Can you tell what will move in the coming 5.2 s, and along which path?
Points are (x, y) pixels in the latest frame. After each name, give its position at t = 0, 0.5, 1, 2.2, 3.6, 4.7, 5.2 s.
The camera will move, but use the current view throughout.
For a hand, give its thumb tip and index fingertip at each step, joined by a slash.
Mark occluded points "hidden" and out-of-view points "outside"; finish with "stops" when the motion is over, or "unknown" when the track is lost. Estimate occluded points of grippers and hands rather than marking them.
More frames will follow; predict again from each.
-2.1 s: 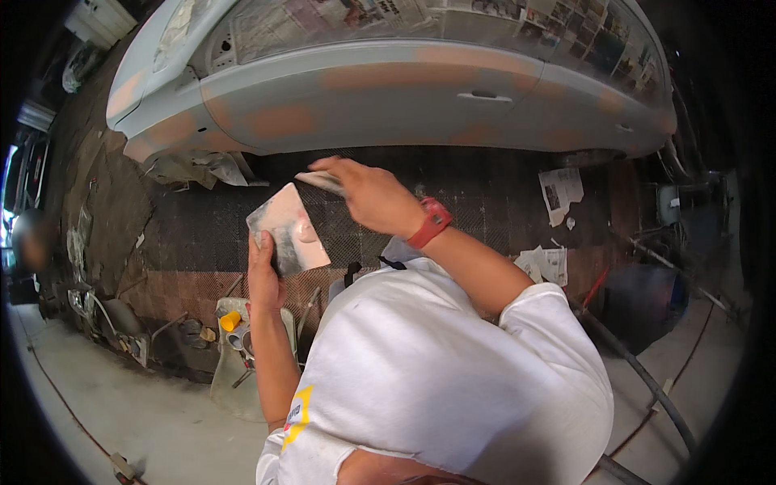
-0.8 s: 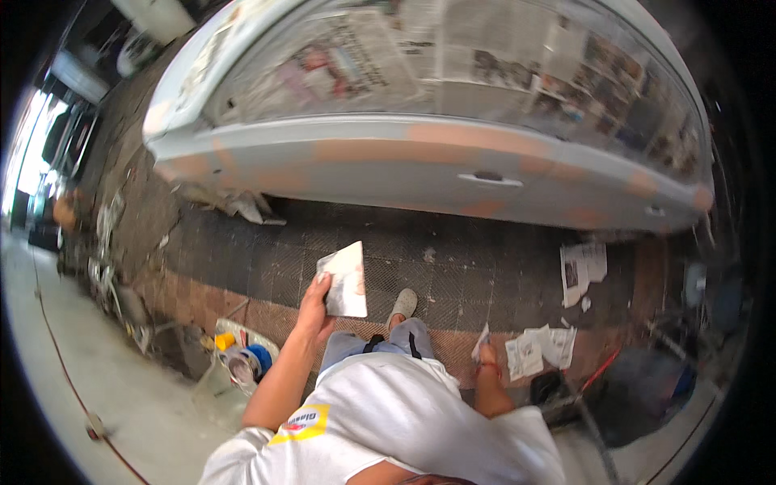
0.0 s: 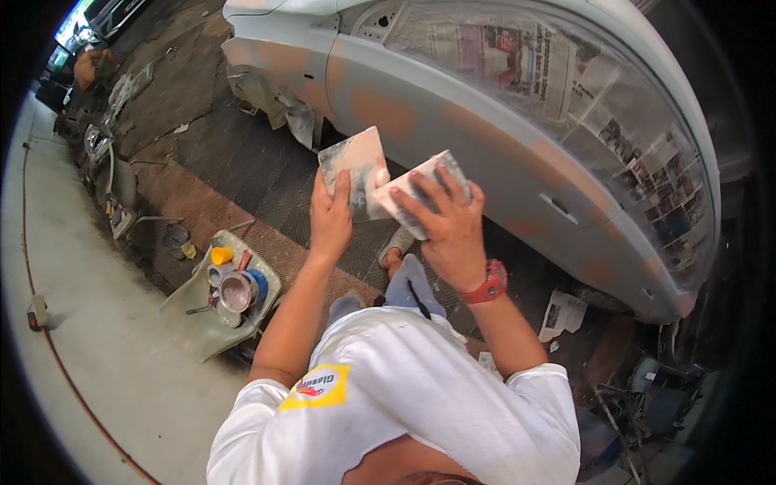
metal putty spreader with pink filler: (356, 173) (320, 109) (329, 71) (330, 150) (326, 157) (320, 162) (324, 156)
metal putty spreader with pink filler: (422, 194) (481, 101) (471, 36) outside outside outside outside
left hand: (347, 172)/(346, 162) (306, 107)/(309, 103) (317, 66)/(321, 67) (320, 154)/(322, 156) (316, 160)/(319, 162) (310, 165)/(313, 168) (314, 160)/(317, 161)
right hand: (423, 227)/(398, 195) (502, 100)/(485, 92) (487, 31)/(489, 28) outside outside outside outside

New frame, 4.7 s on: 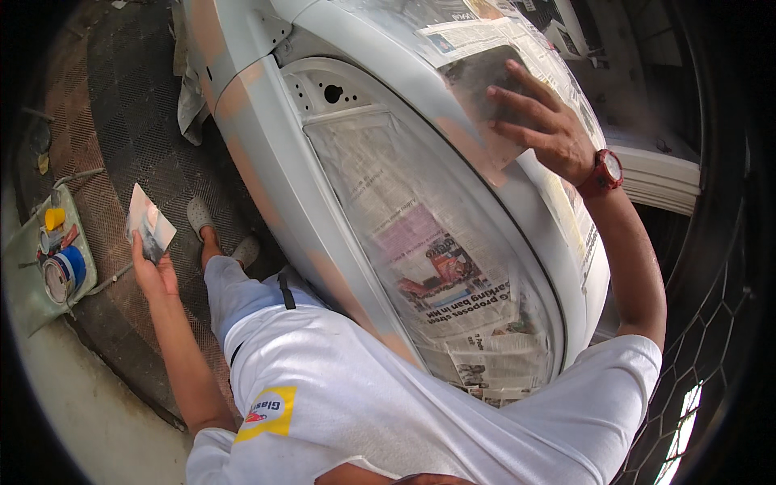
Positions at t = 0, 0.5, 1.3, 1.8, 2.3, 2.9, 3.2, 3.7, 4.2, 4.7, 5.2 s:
metal putty spreader with pink filler: (149, 224) (155, 221) (355, 156) (303, 172) (160, 226) (170, 229) (167, 230) (170, 219) (180, 209) (167, 217) (155, 228)
metal putty spreader with pink filler: (493, 104) (513, 125) (600, 193) (510, 201) (513, 137) (488, 110) (490, 103) (477, 106) (509, 147) (539, 151) (465, 93)
left hand: (134, 232)/(142, 223) (140, 230)/(147, 219) (297, 168)/(304, 105) (271, 185)/(260, 118) (137, 243)/(137, 218) (149, 245)/(150, 225) (146, 246)/(147, 225) (148, 234)/(150, 215) (158, 222)/(160, 205) (146, 231)/(149, 214) (135, 242)/(139, 225)
right hand: (524, 119)/(499, 125) (539, 143)/(517, 147) (618, 218)/(631, 185) (516, 235)/(481, 205) (540, 153)/(480, 140) (513, 132)/(453, 129) (514, 125)/(454, 122) (487, 136)/(441, 132) (522, 169)/(478, 165) (558, 174)/(502, 169) (476, 122)/(428, 118)

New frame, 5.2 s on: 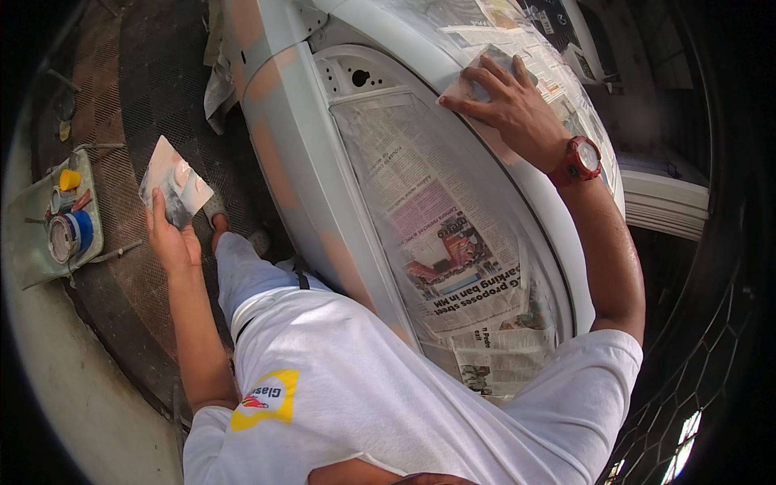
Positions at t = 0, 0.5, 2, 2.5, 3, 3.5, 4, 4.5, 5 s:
metal putty spreader with pink filler: (175, 183) (188, 168) (363, 118) (201, 173) (191, 176) (198, 168) (209, 159) (209, 156) (186, 165)
metal putty spreader with pink filler: (480, 80) (504, 104) (500, 174) (517, 101) (508, 96) (481, 84) (508, 118) (541, 161) (491, 80)
left hand: (153, 191)/(159, 180) (165, 174)/(172, 164) (339, 123)/(337, 87) (178, 179)/(182, 167) (168, 183)/(173, 174) (176, 173)/(182, 163) (186, 163)/(190, 155) (186, 160)/(191, 153) (165, 171)/(169, 163)
right hand: (490, 108)/(446, 101) (517, 133)/(473, 126) (500, 212)/(452, 174) (543, 125)/(483, 105) (531, 120)/(473, 108) (493, 107)/(445, 97) (521, 142)/(475, 131) (553, 186)/(508, 176) (508, 105)/(457, 95)

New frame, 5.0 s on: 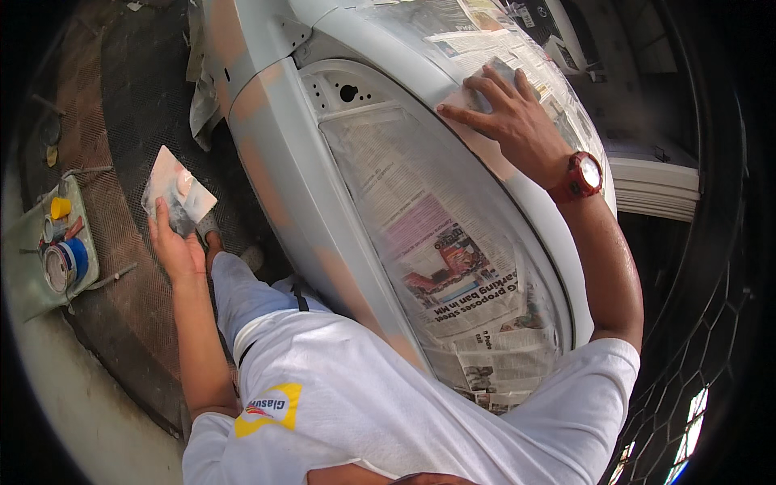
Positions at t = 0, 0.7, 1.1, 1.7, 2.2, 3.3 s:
metal putty spreader with pink filler: (178, 193) (192, 186) (199, 183) (201, 177) (200, 184) (257, 162)
metal putty spreader with pink filler: (480, 92) (498, 131) (524, 162) (488, 93) (468, 93) (550, 191)
left hand: (157, 201)/(161, 191) (170, 193)/(173, 183) (177, 189)/(180, 181) (178, 182)/(181, 172) (180, 190)/(182, 180) (229, 163)/(235, 148)
right hand: (498, 116)/(447, 109) (513, 152)/(467, 144) (535, 183)/(493, 177) (504, 117)/(452, 109) (476, 120)/(434, 110) (554, 220)/(515, 203)

